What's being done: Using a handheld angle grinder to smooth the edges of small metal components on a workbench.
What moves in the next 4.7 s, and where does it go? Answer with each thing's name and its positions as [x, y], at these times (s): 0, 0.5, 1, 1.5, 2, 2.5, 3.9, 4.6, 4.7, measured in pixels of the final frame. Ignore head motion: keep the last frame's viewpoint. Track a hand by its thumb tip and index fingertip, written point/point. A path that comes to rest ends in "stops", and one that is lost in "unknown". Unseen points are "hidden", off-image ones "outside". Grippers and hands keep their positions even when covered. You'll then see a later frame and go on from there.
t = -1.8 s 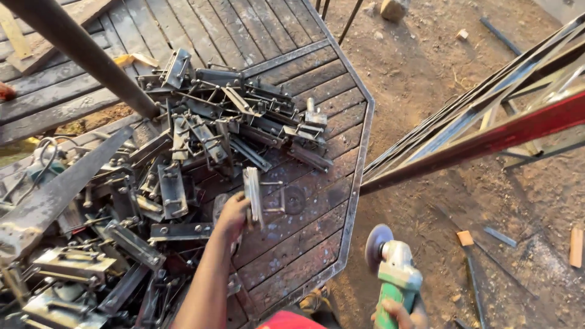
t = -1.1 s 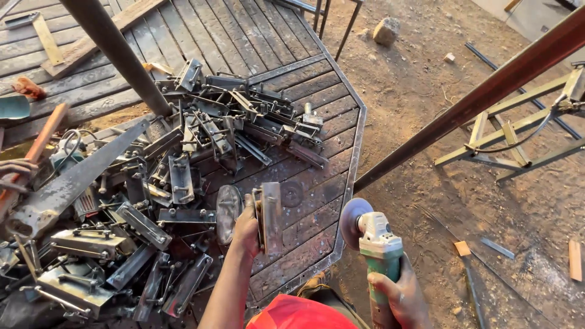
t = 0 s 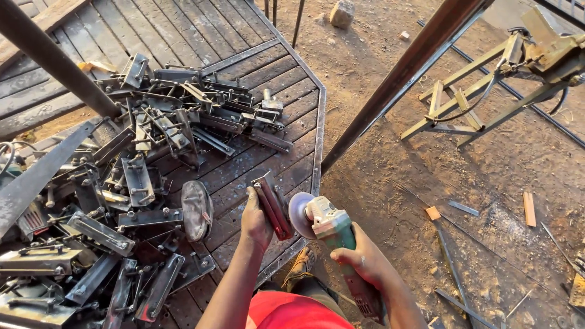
green angle grinder: [339, 247] [335, 232] [325, 225] [333, 227] [342, 231] [347, 236] [456, 298] [437, 295] [430, 289]
steel clamp bracket with two bolts: [272, 207] [278, 202] [273, 201] [271, 194] [273, 193] [294, 202] [391, 253] [374, 249] [374, 244]
left hand: [247, 188]/[275, 191] [258, 177]/[281, 178] [254, 177]/[280, 177] [249, 173]/[269, 181] [254, 170]/[270, 174] [286, 179]/[291, 184] [381, 227]/[394, 236] [366, 225]/[375, 234] [367, 222]/[375, 232]
right hand: [332, 253]/[332, 230] [326, 239]/[328, 214] [318, 231]/[319, 209] [326, 234]/[324, 209] [333, 236]/[336, 213] [340, 238]/[346, 220] [451, 303]/[455, 284] [430, 299]/[439, 289] [421, 292]/[431, 284]

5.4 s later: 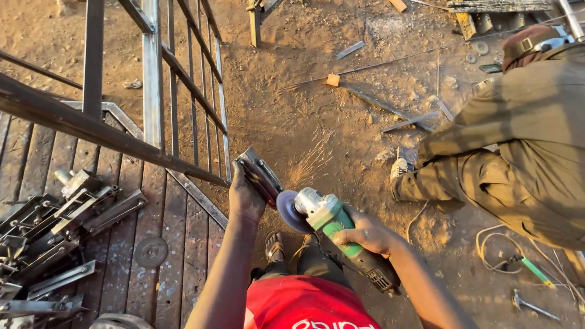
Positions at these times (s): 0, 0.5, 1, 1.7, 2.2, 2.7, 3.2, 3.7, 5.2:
green angle grinder: [338, 232] [339, 236] [330, 224] [326, 224] [318, 233] [308, 237] [302, 214] [307, 210] [305, 202]
steel clamp bracket with two bolts: [261, 176] [247, 183] [252, 212] [233, 211] [197, 253] [199, 248] [241, 222] [247, 219] [249, 220]
left hand: [235, 160]/[250, 163] [209, 168]/[234, 159] [232, 181]/[244, 196] [219, 202]/[218, 199] [198, 285]/[185, 282] [212, 251]/[189, 249] [221, 203]/[232, 218] [228, 194]/[241, 214] [239, 188]/[252, 207]
right hand: [327, 244]/[326, 216] [331, 244]/[331, 216] [315, 234]/[325, 214] [311, 232]/[324, 210] [306, 238]/[311, 219] [297, 245]/[306, 225] [289, 229]/[305, 204] [296, 226]/[310, 203] [299, 217]/[315, 199]

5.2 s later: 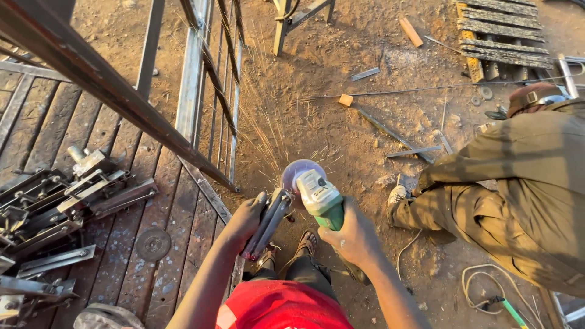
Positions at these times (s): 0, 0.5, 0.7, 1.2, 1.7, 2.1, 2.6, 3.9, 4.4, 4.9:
green angle grinder: [329, 215] [335, 214] [332, 217] [328, 215] [319, 228] [316, 229] [318, 232] [324, 225] [321, 226] [324, 245]
steel clamp bracket with two bolts: [269, 224] [271, 222] [272, 219] [272, 225] [267, 204] [264, 201] [259, 199] [261, 195] [260, 189] [248, 170]
left hand: [263, 190]/[273, 211] [263, 189]/[274, 210] [262, 189]/[276, 205] [267, 197]/[279, 211] [260, 184]/[271, 195] [255, 183]/[267, 190] [246, 185]/[258, 187] [244, 171]/[257, 183] [241, 166]/[257, 175] [220, 143]/[240, 161]
right hand: [323, 229]/[338, 213] [326, 229]/[337, 207] [322, 231]/[333, 211] [319, 230]/[335, 210] [309, 239]/[322, 213] [306, 244]/[320, 218] [305, 243]/[319, 217] [306, 236]/[325, 212] [307, 237]/[326, 212] [310, 258]/[320, 222]

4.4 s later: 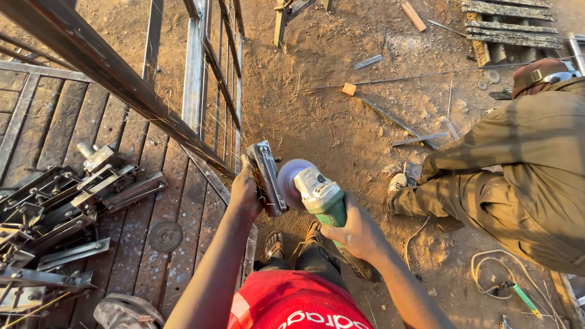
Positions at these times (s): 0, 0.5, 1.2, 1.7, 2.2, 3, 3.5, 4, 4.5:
green angle grinder: [330, 213] [334, 231] [343, 209] [337, 210] [352, 200] [358, 216] [346, 232] [318, 228] [304, 225]
steel clamp bracket with two bolts: [268, 178] [255, 160] [265, 197] [280, 204] [285, 220] [264, 209] [233, 204] [235, 200] [239, 192]
left hand: [248, 156]/[265, 165] [227, 134]/[248, 152] [248, 163]/[263, 185] [266, 174]/[277, 193] [278, 182]/[286, 208] [275, 208]/[267, 206] [234, 210]/[234, 201] [245, 193]/[236, 203] [243, 181]/[239, 192]
right hand: [317, 223]/[334, 199] [321, 244]/[329, 209] [326, 221]/[344, 200] [324, 223]/[344, 203] [336, 211]/[357, 196] [348, 226]/[354, 202] [339, 234]/[344, 219] [314, 232]/[317, 216] [303, 220]/[292, 227]

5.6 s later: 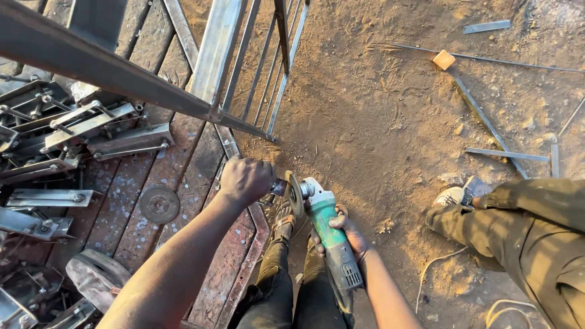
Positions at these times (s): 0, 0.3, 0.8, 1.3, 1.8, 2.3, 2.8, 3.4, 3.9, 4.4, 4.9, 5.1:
green angle grinder: [329, 231] [327, 230] [317, 241] [321, 251] [330, 263] [327, 259] [329, 245] [337, 220] [336, 209] [338, 208] [331, 243] [324, 261]
steel clamp bracket with two bolts: [259, 183] [258, 182] [258, 184] [257, 196] [252, 212] stops
left hand: [266, 172]/[263, 175] [266, 172]/[263, 177] [274, 166]/[261, 181] [264, 185]/[253, 192] [262, 206]/[252, 207] stops
right hand: [327, 226]/[318, 225] [320, 228]/[321, 219] [315, 241]/[308, 231] [319, 253]/[315, 244] [333, 257]/[311, 254] [328, 254]/[310, 257] [328, 240]/[314, 246] [332, 220]/[325, 208] [325, 213]/[322, 199] [329, 215]/[326, 199] [327, 240]/[317, 238] [325, 256]/[310, 256]

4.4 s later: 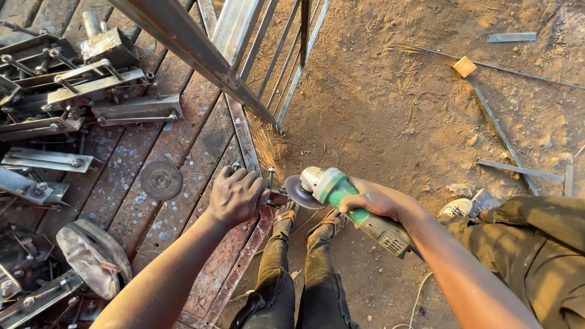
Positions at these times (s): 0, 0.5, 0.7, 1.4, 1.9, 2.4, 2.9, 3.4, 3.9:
green angle grinder: [347, 203] [337, 240] [327, 258] [339, 277] [369, 279] [354, 280] [344, 270] [335, 239] [340, 220]
steel clamp bracket with two bolts: [260, 195] [259, 195] [258, 198] [257, 190] [221, 188] [222, 197] [263, 185] [267, 176] [267, 176]
left hand: [267, 191]/[256, 191] [267, 190]/[254, 192] [266, 190]/[253, 193] [263, 180]/[254, 186] [194, 181]/[213, 186] [220, 212]/[233, 184] [267, 163]/[258, 174] [263, 160]/[255, 164] [261, 161]/[254, 161]
right hand: [338, 209]/[335, 193] [333, 236]/[321, 233] [329, 252]/[312, 252] [342, 276]/[323, 271] [371, 280]/[351, 277] [356, 281]/[340, 285] [345, 280]/[329, 281] [341, 242]/[321, 240] [344, 219]/[325, 222]

